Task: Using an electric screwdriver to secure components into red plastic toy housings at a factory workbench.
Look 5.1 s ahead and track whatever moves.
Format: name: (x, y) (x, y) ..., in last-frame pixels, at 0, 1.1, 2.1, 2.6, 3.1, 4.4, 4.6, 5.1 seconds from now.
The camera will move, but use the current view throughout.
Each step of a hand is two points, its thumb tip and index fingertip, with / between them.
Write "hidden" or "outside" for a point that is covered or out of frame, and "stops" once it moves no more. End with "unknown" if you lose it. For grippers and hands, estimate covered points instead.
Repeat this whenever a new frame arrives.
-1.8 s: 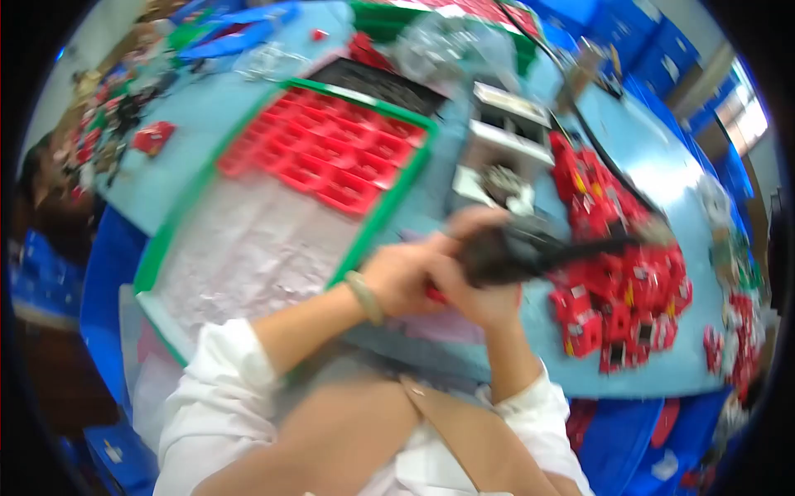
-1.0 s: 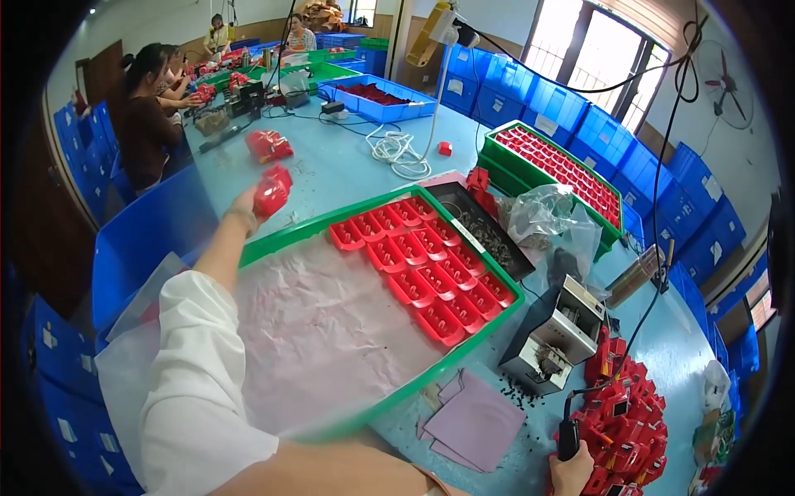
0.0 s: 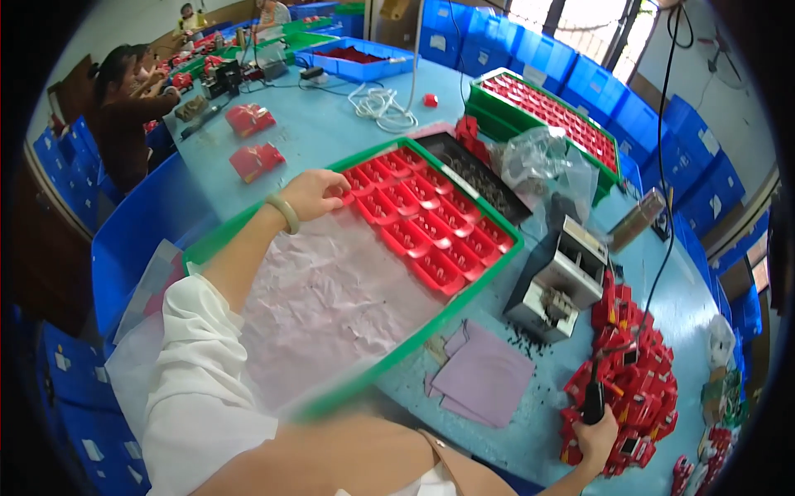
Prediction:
black electric screwdriver: (594, 404) (619, 391) (624, 379) (627, 375) (634, 303) (603, 337) (634, 312) (628, 305)
red toy truck housing: hidden (584, 374) (546, 356) (538, 363) (538, 353) (530, 350) stops
small red plastic cover: (338, 192) (495, 332) hidden hidden hidden hidden hidden hidden
left hand: (337, 200)/(344, 190) (513, 342)/(517, 334) (514, 355)/(537, 330) (508, 359)/(527, 338) (509, 357)/(527, 332) (508, 353)/(524, 329) stops
right hand: (579, 424)/(596, 410) (596, 387)/(613, 367) (608, 373)/(620, 354) (620, 369)/(633, 348) (624, 285)/(637, 277) (564, 333)/(577, 322) (627, 294)/(640, 280) (609, 295)/(623, 278)

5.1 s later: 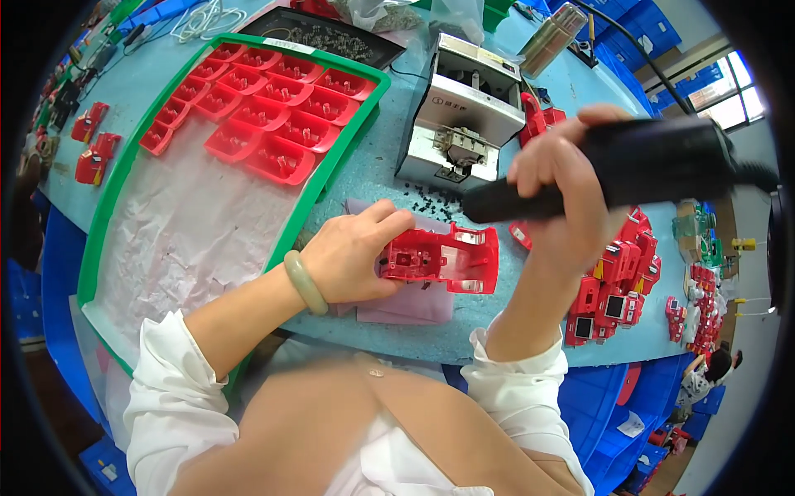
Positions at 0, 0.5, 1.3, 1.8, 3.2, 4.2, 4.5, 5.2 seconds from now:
black electric screwdriver: (609, 167) (528, 227) (581, 126) (629, 159) (629, 156) (577, 192) (518, 197) (577, 348)
red toy truck housing: (439, 258) (416, 261) (446, 263) (448, 256) (454, 254) (448, 262) (421, 263) (386, 342)
left hand: (393, 280)/(405, 233) (394, 282)/(410, 232) (395, 280)/(408, 234) (399, 275)/(401, 227) (396, 277)/(406, 226) (405, 273)/(411, 225) (405, 275)/(416, 220) (374, 323)/(380, 270)
right hand: (558, 147)/(581, 104) (452, 222)/(483, 191) (539, 99)/(569, 78) (573, 127)/(603, 97) (556, 127)/(585, 100) (488, 189)/(525, 147) (435, 210)/(463, 178) (478, 314)/(524, 269)

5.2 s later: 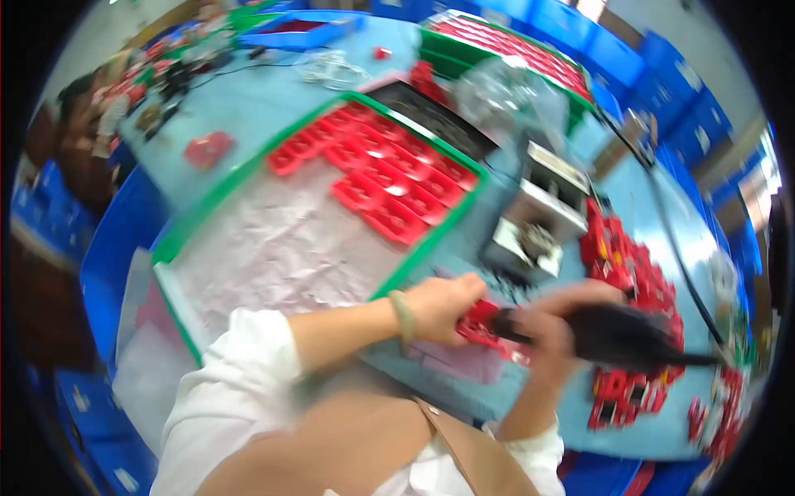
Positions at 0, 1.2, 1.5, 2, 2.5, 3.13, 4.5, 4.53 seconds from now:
black electric screwdriver: (596, 335) (589, 306) (585, 310) (590, 322) (605, 331) (626, 394) (630, 330) (631, 331)
red toy truck housing: (491, 330) (236, 137) (215, 145) stops
red toy truck housing: (583, 330) (583, 330) (583, 330) (583, 330) (583, 328) (589, 371) (501, 275) (496, 279)
small red plastic cover: (284, 160) (284, 160) (284, 160) (283, 152) (289, 164) (493, 358) (530, 320) (530, 320)
left hand: (466, 337)/(480, 301) (226, 137)/(233, 147) (226, 143)/(220, 147) (260, 154)/(263, 151) (264, 180)/(265, 176) (476, 361)/(486, 349) (513, 306)/(525, 268) (512, 308)/(524, 270)
right hand: (548, 310)/(572, 291) (573, 325)/(594, 308) (570, 327)/(590, 312) (575, 340)/(600, 324) (588, 345)/(605, 339) (610, 380)/(623, 368) (616, 329)/(621, 297) (616, 329)/(621, 299)

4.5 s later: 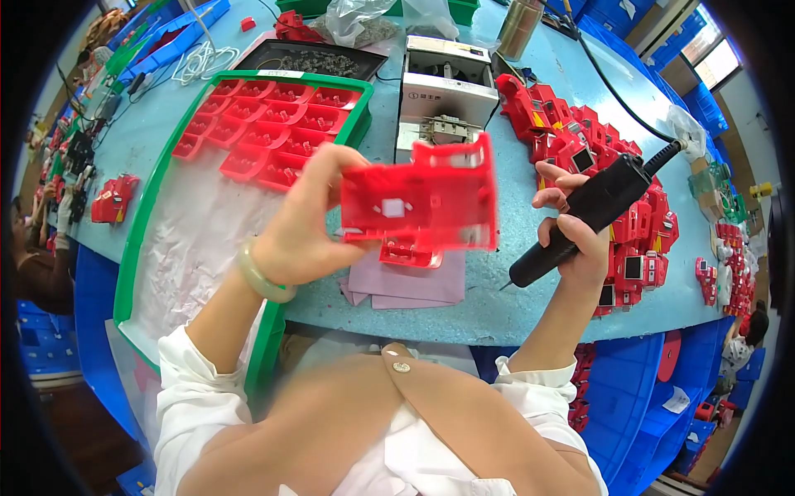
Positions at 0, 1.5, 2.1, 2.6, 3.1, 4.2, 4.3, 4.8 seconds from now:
black electric screwdriver: (589, 215) (532, 92) (489, 145) (483, 178) (517, 80) (452, 172) (448, 166) (452, 171)
red toy truck housing: (419, 198) (426, 227) (411, 232) (406, 231) (424, 225) (394, 234) stops
left hand: (385, 241)/(380, 187) (380, 251)/(390, 207) (375, 253)/(381, 212) (377, 254)/(388, 210) (381, 250)/(389, 206) (383, 254)/(387, 217) stops
right hand: (565, 218)/(559, 173) (489, 76)/(509, 56) (437, 144)/(454, 96) (421, 190)/(432, 165) (473, 68)/(492, 45) (395, 189)/(405, 163) (390, 187)/(398, 164) (387, 197)/(398, 169)

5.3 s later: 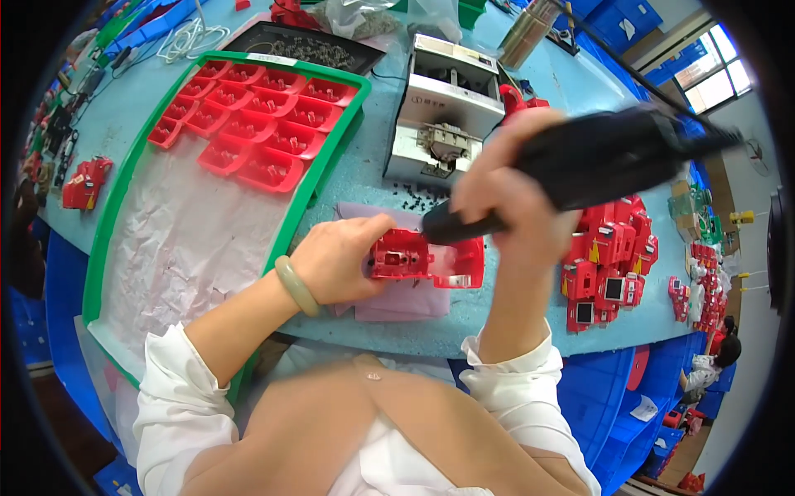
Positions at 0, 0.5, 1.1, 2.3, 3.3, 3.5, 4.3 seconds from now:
black electric screwdriver: (565, 167) (539, 93) (484, 189) (612, 296) (510, 276) (505, 277) (508, 263)
red toy truck housing: (426, 258) (427, 257) (384, 269) (114, 129) (96, 186) stops
left hand: (382, 276)/(389, 232) (383, 280)/(390, 228) (388, 276)/(397, 241) (52, 179)/(60, 172) (83, 211)/(89, 220) (83, 207)/(87, 213) (130, 173)/(136, 159)
right hand: (480, 181)/(507, 127) (483, 91)/(501, 62) (400, 211)/(420, 179) (581, 303)/(616, 285) (508, 296)/(517, 287) (502, 299)/(512, 288) (508, 294)/(522, 282)

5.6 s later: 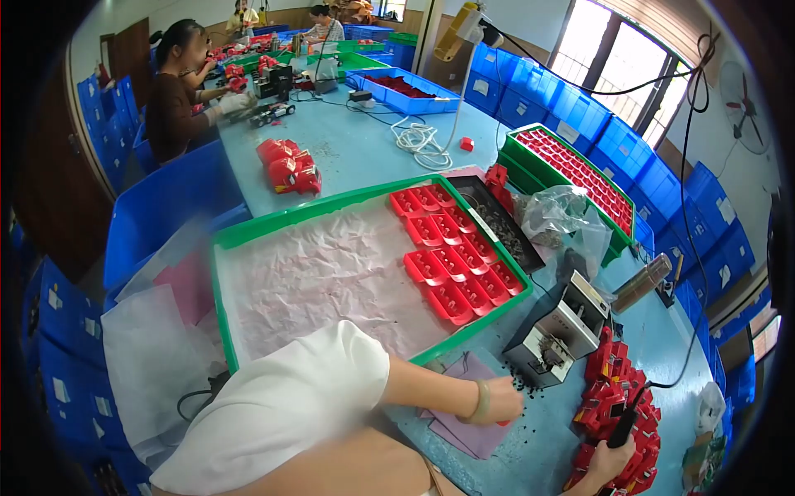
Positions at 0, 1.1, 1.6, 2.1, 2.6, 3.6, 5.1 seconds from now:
black electric screwdriver: (621, 430) (618, 413) (608, 404) (607, 423) (605, 418) (613, 337) (615, 349)
red toy truck housing: hidden (608, 407) (592, 381) (556, 373) (535, 388) (529, 386) (528, 384)
small red plastic cover: (503, 422) (531, 393) (534, 390) (534, 390) hidden hidden hidden
left hand: (493, 413)/(500, 412) (534, 386)/(543, 371) (559, 402)/(585, 367) (531, 374)/(549, 352) (510, 382)/(534, 367) (504, 386)/(524, 368) (503, 384)/(523, 367)
right hand: (608, 443)/(624, 434) (610, 418)/(627, 404) (605, 406)/(601, 385) (597, 411)/(605, 402) (593, 408)/(603, 398) (606, 321)/(617, 314) (609, 332)/(625, 326)

